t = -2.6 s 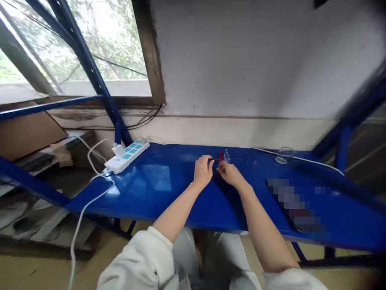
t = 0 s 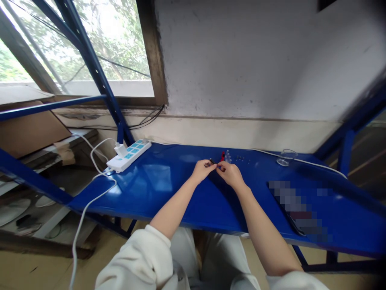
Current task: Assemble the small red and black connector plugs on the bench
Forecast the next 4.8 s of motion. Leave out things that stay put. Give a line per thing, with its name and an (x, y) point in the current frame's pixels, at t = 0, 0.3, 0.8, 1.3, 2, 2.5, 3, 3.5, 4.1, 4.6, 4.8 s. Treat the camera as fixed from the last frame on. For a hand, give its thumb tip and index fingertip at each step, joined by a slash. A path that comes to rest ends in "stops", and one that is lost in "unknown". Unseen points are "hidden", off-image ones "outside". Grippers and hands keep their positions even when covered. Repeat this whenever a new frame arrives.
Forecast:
black connector plug: (213, 163) (183, 153) (173, 159) stops
left hand: (216, 165)/(214, 167) (186, 158)/(184, 159) (175, 164)/(174, 165) (176, 165)/(170, 164) (220, 168)/(224, 157) (217, 165)/(218, 166) (215, 163)/(215, 163) (214, 162)/(214, 162) (212, 161)/(213, 160) (216, 162)/(218, 156) (218, 164)/(221, 161)
right hand: (217, 168)/(216, 168) (215, 168)/(214, 166) (219, 164)/(218, 165) (234, 165)/(235, 163) (228, 169)/(230, 168) (227, 168)/(230, 167) (228, 167)/(229, 167) (223, 169)/(223, 170) (220, 169)/(220, 170) stops

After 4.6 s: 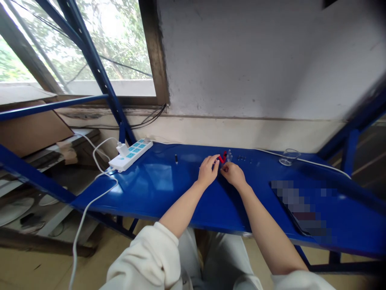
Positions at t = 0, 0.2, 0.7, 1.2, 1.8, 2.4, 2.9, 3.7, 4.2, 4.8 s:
red connector plug: (221, 160) (223, 163) (218, 166) (183, 158) stops
red connector plug: hidden hidden hidden hidden (224, 159) (224, 159) (224, 159) (224, 160) (208, 157) (209, 163)
left hand: (218, 162)/(221, 156) (221, 164)/(223, 161) (216, 162)/(215, 162) (182, 155)/(182, 156) (179, 155)/(180, 156) (180, 155)/(181, 156) (200, 150)/(202, 147) (224, 163)/(226, 160) (206, 158)/(205, 157) (207, 165)/(206, 164)
right hand: (222, 170)/(223, 171) (221, 168)/(223, 169) (217, 167)/(217, 167) (216, 168)/(214, 168) (216, 169)/(214, 169) (217, 168)/(215, 169) (229, 169)/(230, 172) (229, 166)/(231, 164) stops

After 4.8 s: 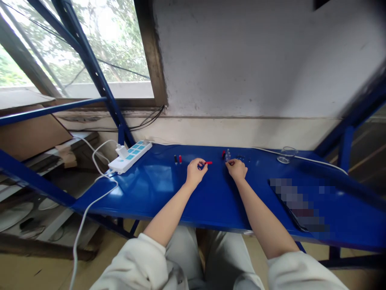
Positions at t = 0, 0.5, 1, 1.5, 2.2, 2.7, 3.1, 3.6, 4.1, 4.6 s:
red connector plug: (208, 163) (209, 162) (216, 163) (214, 166) (212, 167) (195, 153) (186, 159) stops
left hand: (206, 165)/(206, 164) (206, 163)/(206, 162) (212, 168)/(215, 159) (211, 167)/(212, 166) (211, 167)/(212, 167) (194, 151)/(194, 151) (185, 156)/(186, 156) (185, 157)/(185, 156) (192, 155)/(193, 150) (219, 164)/(223, 152)
right hand: (228, 162)/(229, 163) (216, 167)/(217, 169) (218, 166)/(220, 168) (217, 167)/(215, 166) (217, 169)/(215, 168) (215, 167)/(213, 166) (215, 168)/(213, 167) (216, 167)/(213, 167) (220, 168)/(219, 166) (225, 166)/(227, 162)

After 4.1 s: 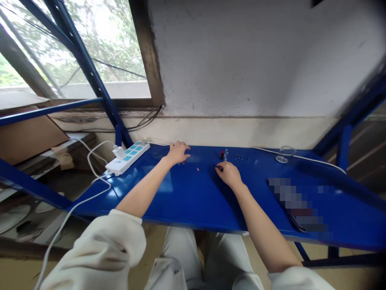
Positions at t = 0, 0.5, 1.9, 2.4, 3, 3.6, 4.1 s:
black connector plug: (221, 157) hidden (201, 163) (203, 162) (207, 162) (210, 163) (190, 153)
clear plastic plug sleeve: hidden hidden (219, 157) (214, 160) (215, 160) (212, 163) hidden
left hand: (190, 155)/(191, 151) (217, 165)/(221, 152) (201, 163)/(199, 163) (200, 162)/(198, 161) (204, 164)/(203, 163) (207, 164)/(206, 163) (189, 151)/(189, 152)
right hand: (218, 168)/(217, 167) (223, 167)/(225, 162) (218, 167)/(217, 164) (221, 158)/(220, 159) (220, 158)/(220, 159) (215, 161)/(215, 162) (217, 160)/(216, 161)

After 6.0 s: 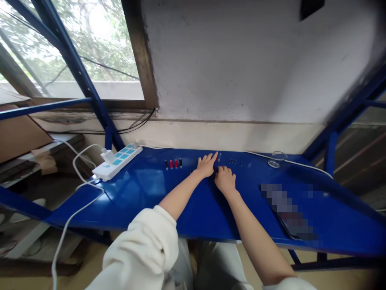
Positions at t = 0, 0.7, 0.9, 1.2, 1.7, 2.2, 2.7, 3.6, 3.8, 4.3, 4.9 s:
red connector plug: (215, 158) (209, 161) (204, 163) (197, 165) (197, 165) (198, 167) (203, 167) (185, 163) stops
clear plastic plug sleeve: (220, 157) (220, 157) (220, 157) (220, 157) (211, 159) (208, 164) (206, 166) hidden hidden hidden hidden
left hand: (212, 165)/(217, 153) (208, 162)/(209, 162) (201, 164)/(200, 164) (194, 166)/(193, 166) (195, 166)/(193, 166) (197, 167)/(195, 167) (201, 166)/(200, 165) (185, 160)/(186, 161) (186, 160)/(186, 161) (186, 151)/(187, 150) (186, 166)/(187, 171)
right hand: (218, 174)/(218, 168) (215, 171)/(218, 165) (212, 168)/(217, 163) (212, 164)/(216, 160) (216, 160)/(216, 160) (214, 161)/(215, 164) (208, 164)/(207, 165) (208, 166)/(207, 166) (208, 167)/(207, 166) (209, 166)/(207, 166) (212, 163)/(211, 169)

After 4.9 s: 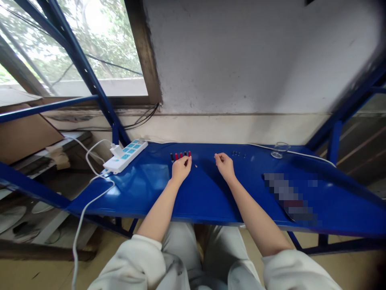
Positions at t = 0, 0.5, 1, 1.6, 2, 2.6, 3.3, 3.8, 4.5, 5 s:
red connector plug: (189, 154) (189, 154) (189, 154) (189, 154) (196, 155) (205, 157) (204, 159) (205, 159) (203, 160) (201, 165)
left hand: (191, 158)/(192, 162) (191, 159)/(192, 164) (191, 159)/(191, 165) (185, 154)/(187, 155) (192, 159)/(189, 149) (202, 156)/(203, 154) (201, 157)/(202, 157) stops
right hand: (216, 154)/(215, 160) (216, 155)/(215, 160) (216, 155)/(215, 160) (216, 155)/(214, 160) (214, 155)/(212, 161) (213, 154)/(211, 164) (211, 155)/(210, 155) (210, 157)/(211, 162) (211, 155)/(211, 158) (204, 162)/(204, 163)

